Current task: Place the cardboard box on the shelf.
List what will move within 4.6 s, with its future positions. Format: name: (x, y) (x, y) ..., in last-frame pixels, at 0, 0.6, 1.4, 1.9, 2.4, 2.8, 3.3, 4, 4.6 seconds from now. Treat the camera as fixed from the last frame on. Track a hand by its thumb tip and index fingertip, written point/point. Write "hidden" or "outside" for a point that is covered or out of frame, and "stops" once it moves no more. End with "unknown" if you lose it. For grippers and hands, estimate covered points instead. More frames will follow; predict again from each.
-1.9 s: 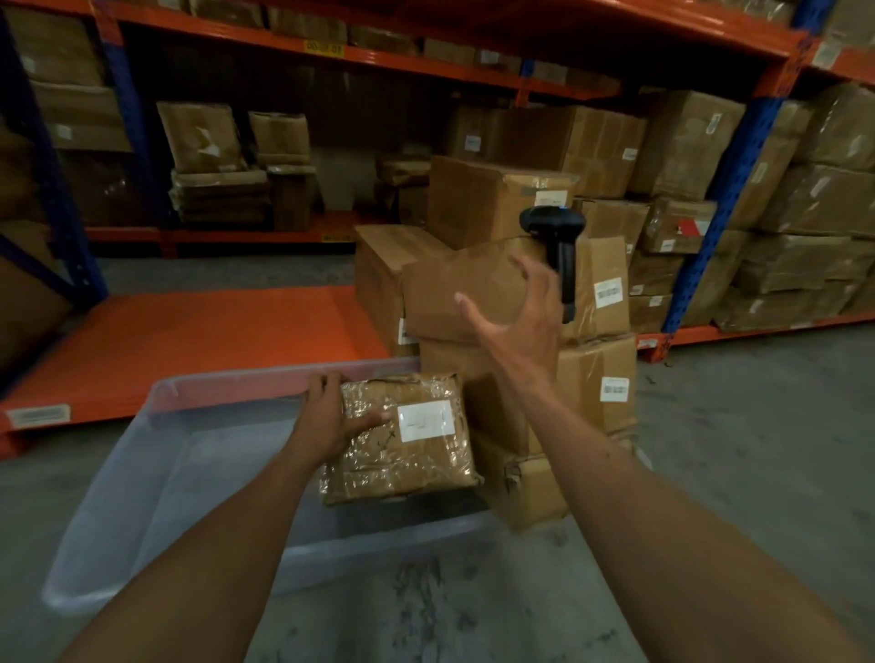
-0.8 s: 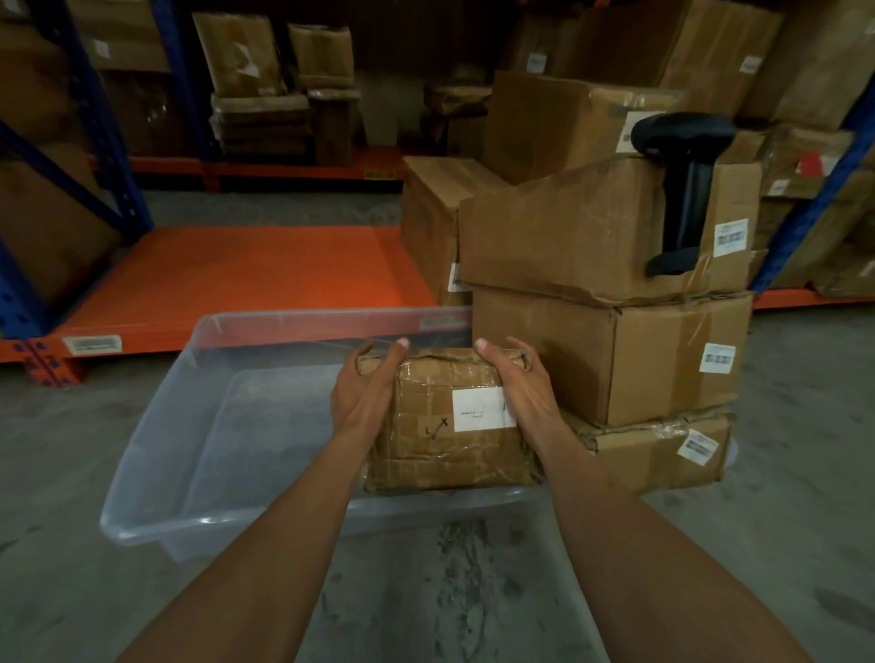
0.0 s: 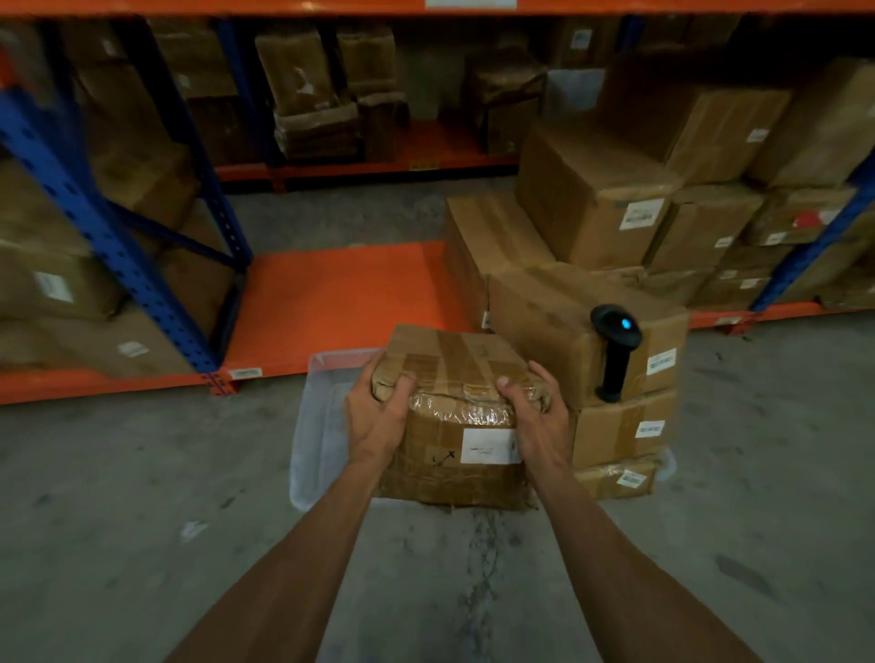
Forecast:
crumpled cardboard box wrapped in shiny tape: (454, 417) outside outside hidden outside outside outside outside outside
left hand: (411, 378)/(391, 351) outside unknown
right hand: (500, 378)/(525, 359) outside unknown

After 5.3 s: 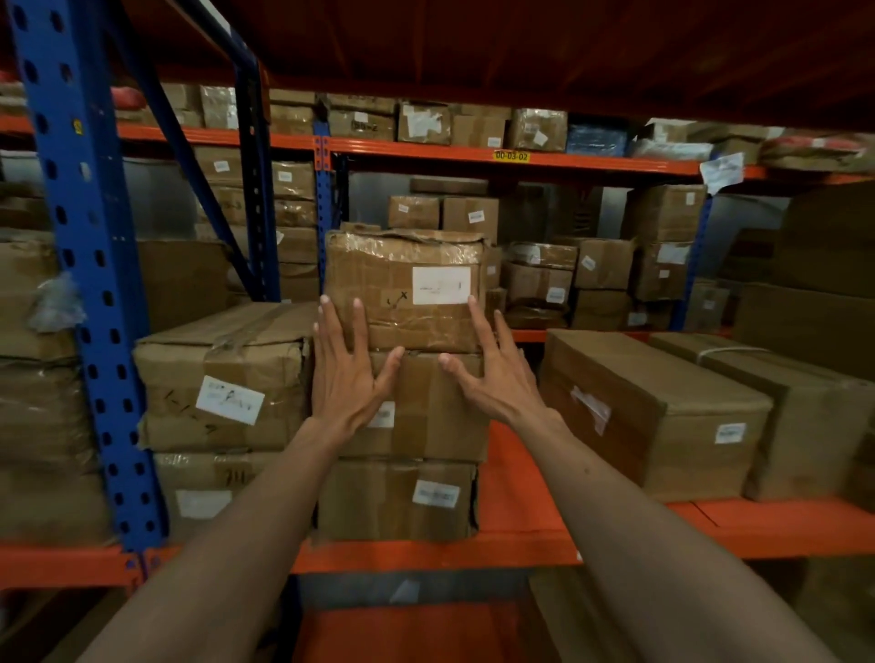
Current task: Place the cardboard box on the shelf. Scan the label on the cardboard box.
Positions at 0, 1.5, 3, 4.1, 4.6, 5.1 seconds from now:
left hand: (398, 347)/(351, 298) outside outside outside outside outside
right hand: (441, 354)/(475, 295) outside outside outside outside outside

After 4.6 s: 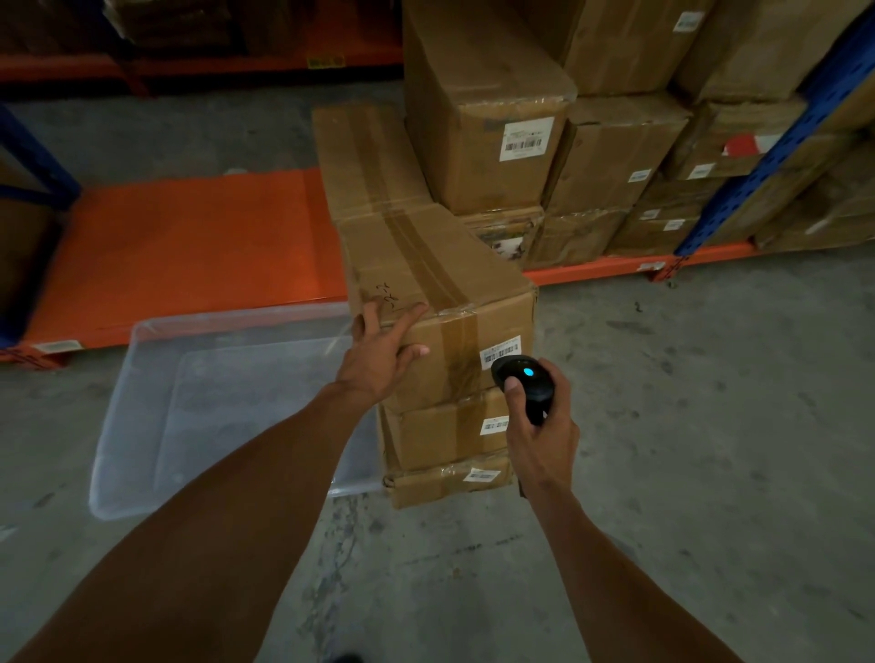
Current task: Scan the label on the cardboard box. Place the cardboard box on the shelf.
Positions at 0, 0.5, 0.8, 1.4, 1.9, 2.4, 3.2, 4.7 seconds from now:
brown cardboard box with barcode label: (437, 301) (399, 310) (381, 308) (385, 308) (382, 306) (386, 309) (401, 318) outside
black handheld barcode scanner: (526, 387) (518, 388) (505, 383) (494, 385) (494, 386) (501, 383) stops
left hand: (423, 344)/(422, 303) (350, 350)/(359, 310) (323, 347)/(334, 307) (322, 348)/(333, 308) (322, 349)/(333, 309) (322, 352)/(330, 307) (326, 307)/(293, 285) unknown
right hand: (513, 381)/(538, 357) (504, 380)/(526, 358) (494, 375)/(517, 358) (476, 391)/(512, 364) (473, 401)/(515, 363) (399, 326)/(445, 277) (402, 302)/(427, 285) unknown

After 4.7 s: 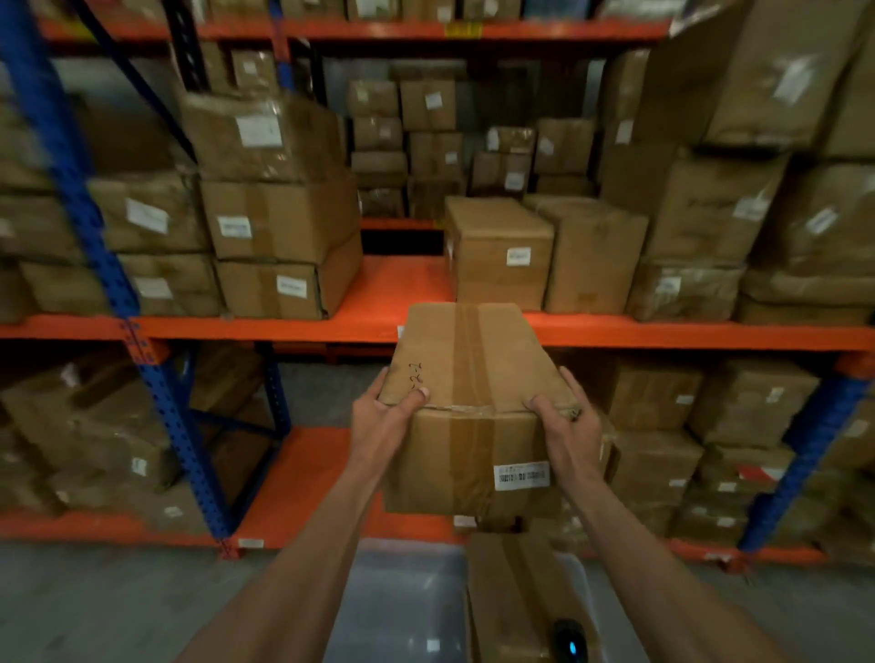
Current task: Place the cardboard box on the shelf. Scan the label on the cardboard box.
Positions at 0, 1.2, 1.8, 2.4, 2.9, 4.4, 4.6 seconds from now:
brown cardboard box with barcode label: (472, 407) (388, 298) (387, 275) (385, 271) (387, 270) (504, 321) hidden
left hand: (426, 393)/(408, 378) (342, 274)/(322, 263) (359, 270)/(350, 259) (358, 265)/(348, 255) (359, 259)/(351, 253) (533, 603)/(512, 573) (526, 639)/(508, 609)
right hand: (531, 396)/(560, 364) (403, 276)/(437, 262) (405, 257)/(419, 252) (403, 253)/(415, 247) (405, 251)/(421, 247) (572, 602)/(594, 584) (563, 637)/(589, 615)

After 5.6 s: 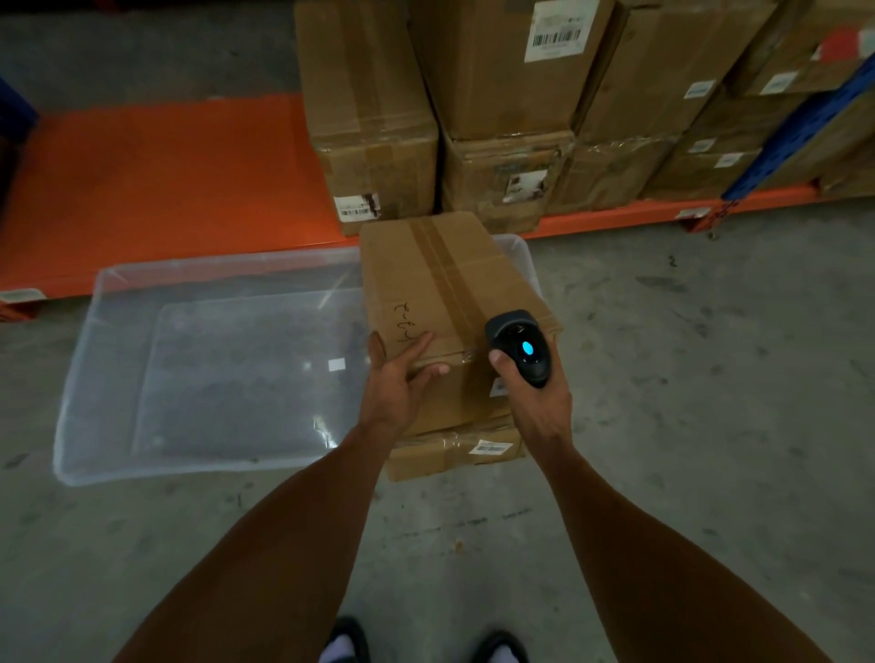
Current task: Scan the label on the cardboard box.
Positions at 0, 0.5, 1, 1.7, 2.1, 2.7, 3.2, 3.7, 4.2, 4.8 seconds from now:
brown cardboard box with tilted barcode label: (448, 314) (447, 315) (447, 317) (427, 315) (402, 316) stops
black handheld barcode scanner: (521, 349) (527, 437) (526, 429) (530, 428) (508, 427) (500, 440) (499, 436) (499, 438) (499, 436) (492, 457)
left hand: (444, 366)/(430, 334) (418, 357)/(413, 330) (421, 359)/(413, 330) (387, 355)/(382, 329) (346, 359)/(346, 330) stops
right hand: (491, 353)/(522, 330) (498, 439)/(541, 407) (499, 428)/(540, 397) (501, 420)/(547, 398) (486, 424)/(524, 402) (480, 448)/(521, 415) (478, 452)/(524, 414) (477, 456)/(521, 418) (473, 451)/(527, 415) (418, 359)/(486, 318)

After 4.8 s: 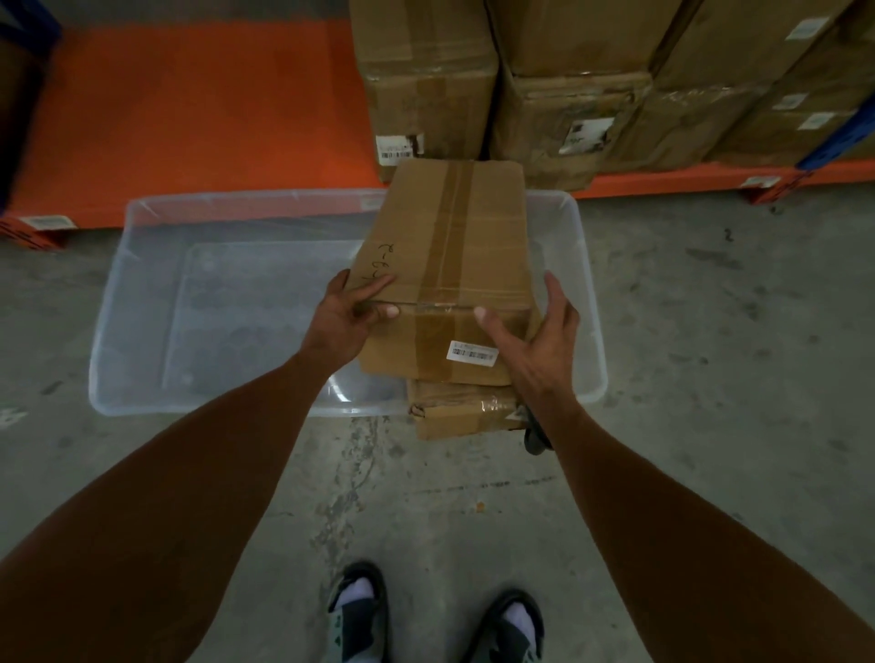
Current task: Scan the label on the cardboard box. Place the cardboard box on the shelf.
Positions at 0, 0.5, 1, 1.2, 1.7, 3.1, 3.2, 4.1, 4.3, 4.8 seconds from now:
brown cardboard box with tilted barcode label: (448, 271) (440, 269) (445, 265) (437, 258) outside hidden hidden hidden hidden hidden
left hand: (393, 314)/(390, 280) (400, 284)/(359, 245) (400, 264)/(370, 234) (382, 242)/(354, 211) outside unknown
right hand: (475, 312)/(548, 274) (474, 284)/(519, 256) (494, 268)/(523, 241) (495, 253)/(525, 228) outside unknown

